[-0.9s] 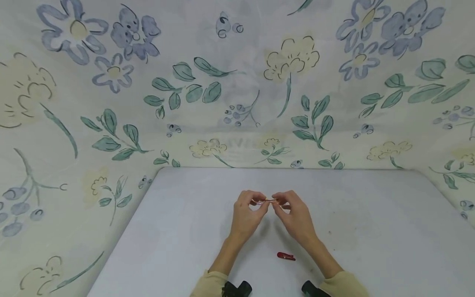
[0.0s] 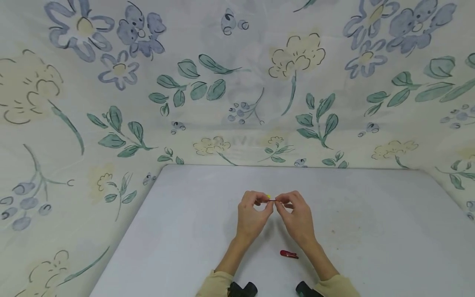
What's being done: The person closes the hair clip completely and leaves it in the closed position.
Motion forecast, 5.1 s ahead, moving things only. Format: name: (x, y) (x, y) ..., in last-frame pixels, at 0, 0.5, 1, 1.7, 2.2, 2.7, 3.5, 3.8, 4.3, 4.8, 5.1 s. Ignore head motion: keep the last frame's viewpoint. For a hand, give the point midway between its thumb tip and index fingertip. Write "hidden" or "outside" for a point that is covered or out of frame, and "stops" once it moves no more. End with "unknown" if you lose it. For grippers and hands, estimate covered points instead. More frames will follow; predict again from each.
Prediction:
red snap hair clip: (273, 200) (275, 200) (274, 199) (275, 200) (275, 200) (274, 201) (268, 199) (266, 196) (264, 199) (262, 204) (263, 206)
left hand: (257, 200) (259, 200) (259, 200) (259, 200) (260, 200) (259, 201) (255, 198) (251, 196) (249, 201) stops
right hand: (263, 200) (265, 199) (264, 200) (265, 199) (265, 199) (265, 200) (258, 199) (255, 197) (254, 202) stops

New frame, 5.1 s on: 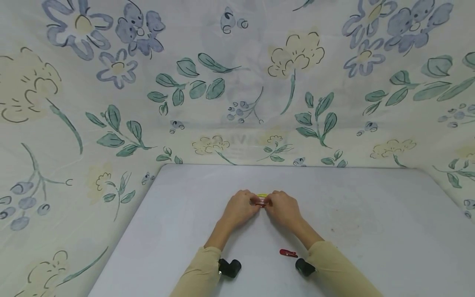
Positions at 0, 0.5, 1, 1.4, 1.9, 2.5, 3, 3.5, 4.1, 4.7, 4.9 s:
left hand: (247, 204) (247, 204) (244, 202) (245, 204) (247, 208) (253, 216) (264, 227) (270, 241) (271, 246) stops
right hand: (254, 204) (254, 204) (257, 202) (265, 204) (275, 209) (283, 218) (281, 232) (281, 243) (280, 252) (280, 245) (279, 243)

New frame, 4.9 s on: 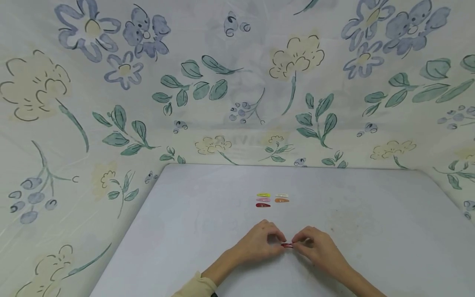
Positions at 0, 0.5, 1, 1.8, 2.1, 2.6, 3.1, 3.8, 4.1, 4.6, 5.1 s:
red snap hair clip: (288, 245) (288, 246) (288, 223) (281, 202) (280, 202) (277, 202) (277, 202) (277, 197) stops
left hand: (271, 243) (271, 241) (271, 225) (262, 201) stops
right hand: (280, 241) (279, 240) (278, 218) (273, 201) (271, 201) (268, 201) (268, 202) (267, 196) stops

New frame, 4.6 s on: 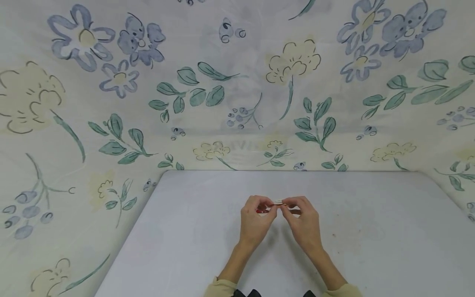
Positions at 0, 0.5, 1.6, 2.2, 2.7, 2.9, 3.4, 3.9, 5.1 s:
right hand: (269, 203) (270, 203) (270, 203) (269, 204) (268, 205) (270, 205) (273, 200) (276, 201) (276, 211)

